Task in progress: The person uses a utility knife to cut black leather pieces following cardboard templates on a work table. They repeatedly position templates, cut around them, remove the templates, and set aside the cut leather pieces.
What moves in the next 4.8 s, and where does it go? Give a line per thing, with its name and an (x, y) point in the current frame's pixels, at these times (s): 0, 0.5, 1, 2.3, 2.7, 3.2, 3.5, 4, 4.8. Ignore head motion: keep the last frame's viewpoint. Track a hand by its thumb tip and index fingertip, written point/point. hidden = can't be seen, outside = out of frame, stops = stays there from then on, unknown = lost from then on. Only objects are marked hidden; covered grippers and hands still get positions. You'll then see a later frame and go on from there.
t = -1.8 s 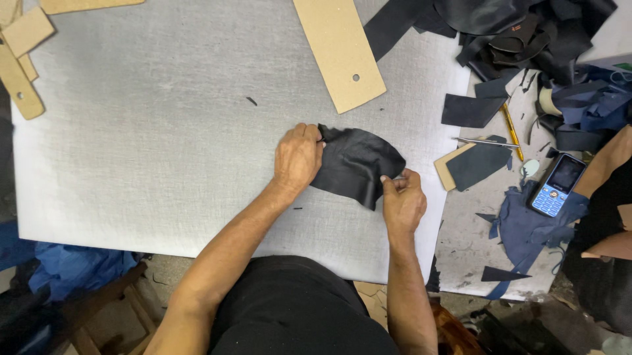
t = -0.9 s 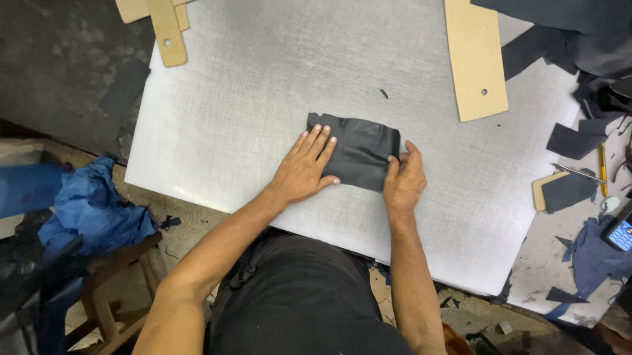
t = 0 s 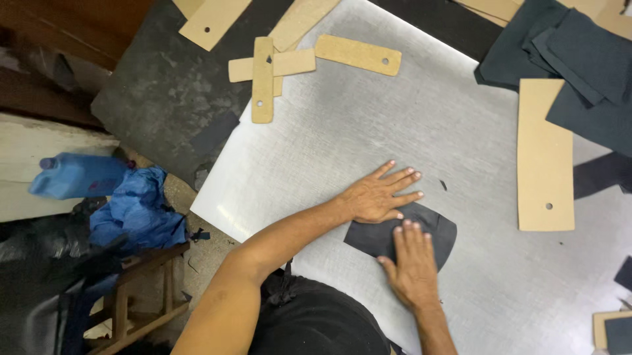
small rounded cardboard template: (358, 55) (358, 55) (358, 55) (358, 55) (358, 55) (358, 55) (362, 54) (401, 174) (381, 244)
left hand: (401, 220)/(421, 194) (384, 175)/(396, 160) (359, 186)/(369, 170) (352, 219)/(356, 200) (357, 225)/(360, 202) (336, 120)/(335, 102) (333, 60)/(339, 31) (391, 174)/(407, 173) (375, 292)/(381, 249)
right hand: (381, 255)/(402, 225) (466, 233)/(474, 232) (454, 220)/(468, 223) (440, 225)/(451, 215) (449, 229)/(459, 220) (471, 238)/(473, 234) (469, 243)/(473, 238) (475, 239)/(476, 236) (609, 298)/(619, 282)

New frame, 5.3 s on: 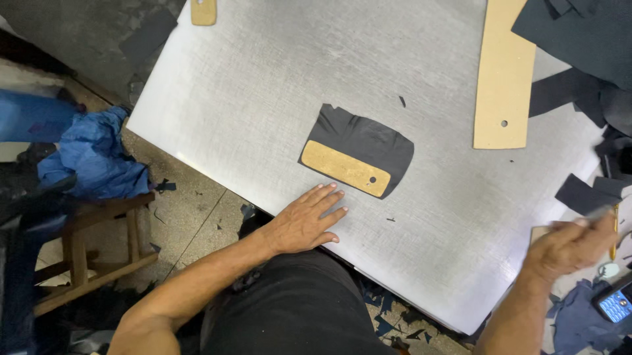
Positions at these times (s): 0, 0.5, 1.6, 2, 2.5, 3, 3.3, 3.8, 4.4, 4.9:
short black leather strip: hidden hidden hidden (366, 204) (467, 239) stops
small rounded cardboard template: (346, 169) (350, 173) (343, 187) (345, 146) (360, 155) (359, 152) (360, 154) (359, 157) (376, 168) (374, 167)
metal utility knife: (595, 216) (325, 147) (384, 237) (409, 222) (413, 173) (340, 130) (431, 179) (390, 212) (324, 160) (331, 161)
left hand: (337, 240)/(345, 206) (340, 227)/(339, 184) (342, 189)/(370, 183) (338, 151)/(354, 141) (361, 205)/(366, 158) (353, 203)/(354, 160) (359, 201)/(361, 162) (365, 179)/(390, 164) (366, 157)/(376, 164) (367, 155)/(380, 162)
right hand: (573, 217)/(580, 204) (335, 162)/(328, 140) (383, 248)/(388, 240) (405, 223)/(412, 225) (422, 195)/(423, 176) (356, 151)/(349, 130) (443, 195)/(437, 177) (385, 231)/(394, 214) (320, 166)/(327, 152) (350, 179)/(340, 161)

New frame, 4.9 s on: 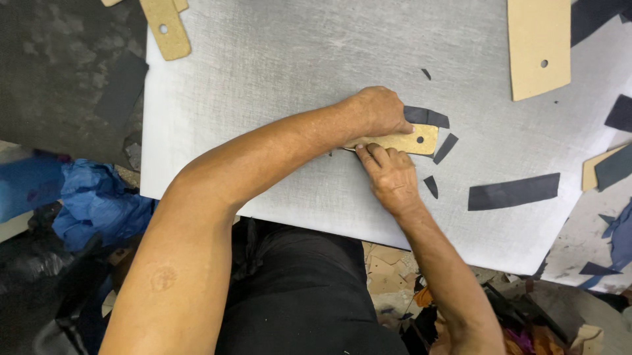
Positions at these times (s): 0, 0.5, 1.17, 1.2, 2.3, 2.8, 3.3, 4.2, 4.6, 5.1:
small black leather piece: (425, 116) (408, 136) (602, 220) (618, 224) hidden hidden hidden hidden hidden hidden
short black leather strip: (513, 192) (513, 192) (513, 200) (533, 204) hidden hidden hidden hidden hidden hidden
small rounded cardboard template: (397, 140) (395, 88) (436, 125) (456, 136) outside (618, 70) (614, 72) stops
metal utility knife: (354, 150) (421, 145) (544, 186) (568, 190) outside outside (547, 239) (477, 255) (485, 238) (481, 157)
long black leather strip: hidden hidden hidden hidden hidden hidden (580, 165) (546, 161) (554, 144) (403, 136)
left hand: (386, 129)/(401, 131) (342, 100)/(353, 96) (384, 134)/(393, 124) (396, 143)/(408, 134) (543, 150)/(573, 141) (531, 128)/(542, 95) (522, 121)/(538, 100) (564, 83)/(553, 69) (592, 66)/(597, 28) (261, 68)/(200, 56)
right hand: (377, 162)/(362, 147) (412, 149)/(434, 149) (543, 198)/(553, 196) (560, 202)/(573, 200) outside outside (527, 226)/(531, 239) (475, 248)/(474, 247) (476, 232)/(479, 232) (474, 164)/(470, 150)

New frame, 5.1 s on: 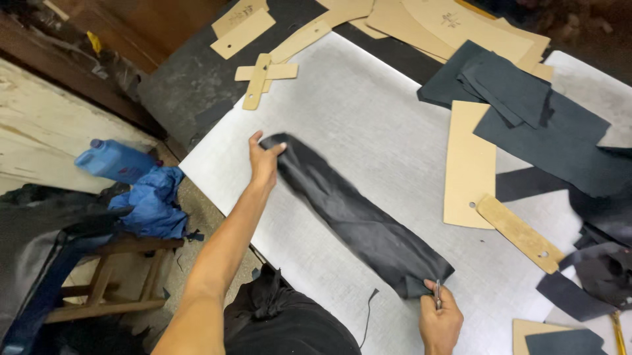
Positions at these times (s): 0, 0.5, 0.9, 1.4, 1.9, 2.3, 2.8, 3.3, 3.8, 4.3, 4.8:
metal utility knife: (437, 295) (454, 298) (463, 312) (455, 305) (484, 184) (434, 154) (387, 303) (400, 309) (441, 294) outside (467, 312)
long black leather strip: (355, 219) (336, 223) (332, 218) (336, 223) (331, 221) (331, 221) (331, 221) (331, 221) (338, 232) (417, 287) (389, 274)
dark gray-green notched leather panel: (553, 140) (553, 140) (553, 140) (553, 140) (553, 140) (480, 167) (339, 233) (342, 237) (345, 209) (422, 116) (422, 116)
left hand: (287, 140)/(262, 122) (310, 202)/(296, 171) (409, 304)/(421, 261) (347, 239)/(359, 207) (309, 203)/(312, 174) (309, 206)/(307, 164) (299, 222)/(312, 218) (310, 202)/(303, 196) (352, 195)/(359, 191) (354, 197)/(358, 185) (351, 210)/(353, 205)
right hand: (428, 297)/(430, 284) (434, 292)/(458, 289) (443, 297)/(457, 295) (446, 304)/(457, 309) (494, 190)/(503, 175) (438, 156)/(441, 153) (369, 291)/(370, 294) (381, 298)/(384, 304) (416, 284)/(427, 289) outside (466, 315)/(475, 322)

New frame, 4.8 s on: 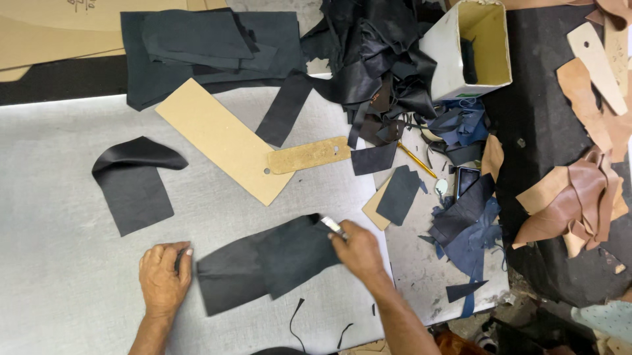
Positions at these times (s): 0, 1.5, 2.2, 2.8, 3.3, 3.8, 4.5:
metal utility knife: (334, 227) (414, 177) (214, 312) (293, 232) (292, 235) (223, 290) (247, 280)
long black leather strip: (269, 261) (458, 145) stops
tapered black leather scrap: hidden (385, 202) (132, 285) (180, 276) (176, 277) stops
left hand: (189, 251)/(186, 246) (389, 195)/(397, 159) (46, 304)/(72, 289) (157, 318)/(136, 281) (270, 313)/(264, 258) (161, 305)/(129, 272) (96, 253)/(83, 233)
right hand: (335, 230)/(344, 227) (419, 167)/(424, 162) (237, 293)/(221, 287) (282, 241)/(294, 241) (285, 240)/(295, 239) (222, 293)/(224, 288) (249, 282)/(252, 273)

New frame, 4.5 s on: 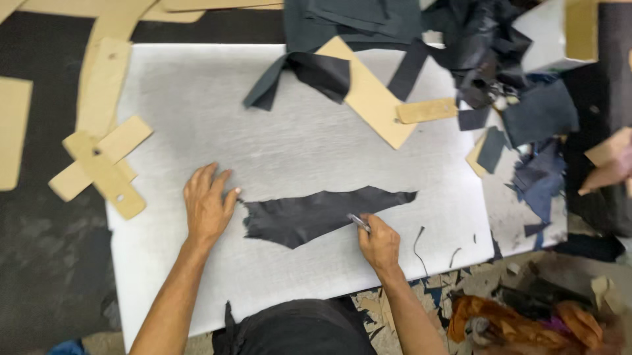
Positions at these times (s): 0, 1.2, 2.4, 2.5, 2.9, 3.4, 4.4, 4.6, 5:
metal utility knife: (359, 223) hidden (340, 253) (338, 254) (330, 254) (333, 237) (410, 50) (402, 8) (387, 20)
rectangular cardboard template: (13, 133) outside (218, 174) (216, 177) (214, 171) (208, 169) (204, 182) stops
small dark gray-green leather panel: (351, 10) (351, 10) (351, 10) (351, 10) (351, 10) (351, 10) (351, 10) (351, 10) outside
left hand: (237, 191)/(227, 172) (24, 149)/outside (214, 207)/(194, 184) (210, 207)/(191, 189) (203, 202)/(185, 180) (211, 195)/(185, 172) (337, 61)/(340, 25) (342, 44)/(350, 2) (341, 15)/(337, 1)
right hand: (362, 224)/(364, 217) (346, 191)/(347, 181) (351, 247)/(348, 237) (350, 250)/(346, 237) (339, 251)/(337, 241) (334, 243)/(343, 239) (399, 61)/(400, 58) (393, 25)/(394, 19) (379, 40)/(385, 25)

